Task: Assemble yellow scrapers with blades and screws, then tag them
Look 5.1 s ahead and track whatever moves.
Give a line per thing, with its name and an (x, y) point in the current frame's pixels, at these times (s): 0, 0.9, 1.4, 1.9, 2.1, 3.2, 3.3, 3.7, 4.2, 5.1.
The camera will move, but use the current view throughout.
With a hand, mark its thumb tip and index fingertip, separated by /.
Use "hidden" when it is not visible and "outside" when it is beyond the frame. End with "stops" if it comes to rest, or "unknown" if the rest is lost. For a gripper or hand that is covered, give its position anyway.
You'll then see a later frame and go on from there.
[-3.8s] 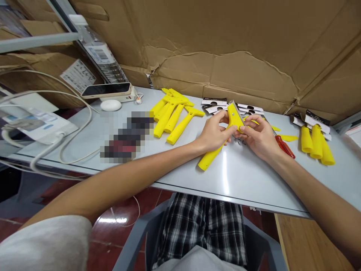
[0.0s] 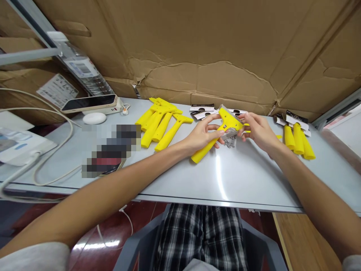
yellow scraper with blade: (217, 135) (216, 133) (220, 148) (219, 147) (219, 147) (213, 139) stops
red-handled screwdriver: (261, 140) (261, 140) (261, 140) (261, 140) (261, 140) (269, 142) (270, 145) (273, 145) (298, 97) (273, 114)
left hand: (226, 131)/(225, 118) (226, 130)/(221, 117) (235, 144)/(231, 133) (232, 143)/(229, 131) (232, 144)/(229, 132) (228, 131)/(218, 122) (228, 131)/(219, 122) (228, 132)/(219, 123) (226, 131)/(217, 122) (222, 131)/(217, 123)
right hand: (240, 116)/(238, 121) (240, 136)/(239, 137) (235, 126)/(233, 127) (232, 128)/(231, 130) (231, 128)/(231, 132) (263, 147)/(267, 140) (263, 149)/(270, 144) (273, 147)/(282, 154) (313, 94)/(317, 90) (284, 109)/(292, 110)

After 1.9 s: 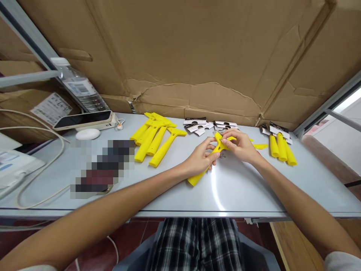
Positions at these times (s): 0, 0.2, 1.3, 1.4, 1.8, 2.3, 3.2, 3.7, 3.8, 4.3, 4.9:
yellow scraper with blade: (211, 158) (211, 157) (205, 150) stops
red-handled screwdriver: (256, 163) (256, 163) (259, 151) (261, 153) (263, 153) (285, 114) (259, 128) (262, 128) (262, 128) (261, 131) (267, 136)
left hand: (222, 153)/(220, 143) (222, 155)/(220, 143) (218, 143)/(210, 134) (218, 143)/(210, 135) (218, 144)/(210, 135) (217, 143)/(209, 134) stops
right hand: (222, 140)/(222, 142) (221, 140)/(222, 143) (252, 155)/(255, 149) (252, 158)/(258, 152) (260, 155)/(269, 161) (282, 112)/(287, 107) (263, 123)/(271, 123) (265, 123)/(273, 123) (264, 123)/(273, 123) (263, 127)/(274, 126) (266, 136)/(284, 125)

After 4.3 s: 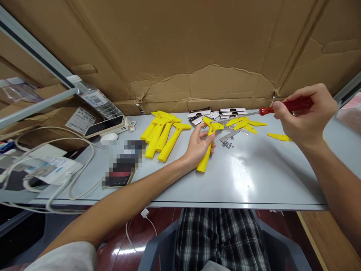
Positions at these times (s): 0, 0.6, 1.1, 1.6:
right hand: (273, 106)/(290, 102) (276, 116)/(300, 98) (269, 120)/(296, 96) (271, 119)/(286, 96)

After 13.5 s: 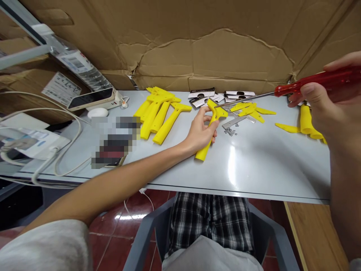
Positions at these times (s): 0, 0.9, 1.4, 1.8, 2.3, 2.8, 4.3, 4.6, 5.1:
yellow scraper with blade: (211, 129) (211, 129) (211, 128) (212, 130) (212, 130) (212, 129) (214, 127) (213, 125) (208, 120)
red-handled screwdriver: (283, 90) (285, 94) (293, 92) (283, 86) (266, 97) (271, 113) (272, 120) stops
left hand: (218, 121)/(215, 112) (220, 122)/(216, 113) (220, 121)/(216, 112) (222, 120)/(218, 111) (224, 120)/(218, 111) (223, 120)/(219, 111) (221, 113)/(223, 114) (220, 113)/(220, 114) (215, 106)/(214, 106)
right hand: (303, 85)/(324, 65) (308, 89)/(322, 63) (311, 75)/(319, 84) (288, 88)/(296, 90) (264, 103)/(261, 100) (267, 115)/(270, 114) (247, 97)/(245, 91) (243, 93)/(241, 90) (244, 99)/(247, 96)

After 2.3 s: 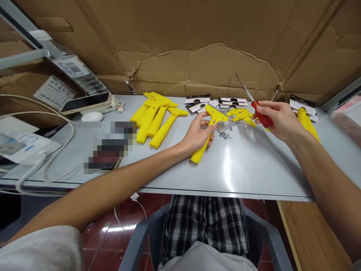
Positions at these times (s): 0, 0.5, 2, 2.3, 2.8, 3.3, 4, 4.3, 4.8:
yellow scraper with blade: (208, 134) (208, 134) (209, 131) (209, 130) (204, 125) (200, 121) (201, 122) (205, 127) (216, 128)
red-handled screwdriver: (255, 106) (261, 119) (262, 126) stops
black and white card tag: (233, 101) (233, 101) (230, 99) (228, 99) (232, 105) (219, 126) (216, 126) (222, 137) (232, 142)
left hand: (219, 125)/(214, 117) (218, 125)/(214, 117) (217, 119)/(218, 120) (215, 118)/(215, 119) (210, 113)/(210, 113) (204, 108)/(202, 109) (213, 123)/(205, 108) (216, 131)/(217, 111) (223, 142)/(230, 118)
right hand: (255, 110)/(253, 107) (258, 121)/(261, 120) (240, 104)/(238, 99) (236, 100)/(235, 98) (237, 106)/(240, 103) (224, 125)/(228, 105) (221, 134)/(218, 128) (232, 109)/(227, 109) (225, 116)/(222, 119)

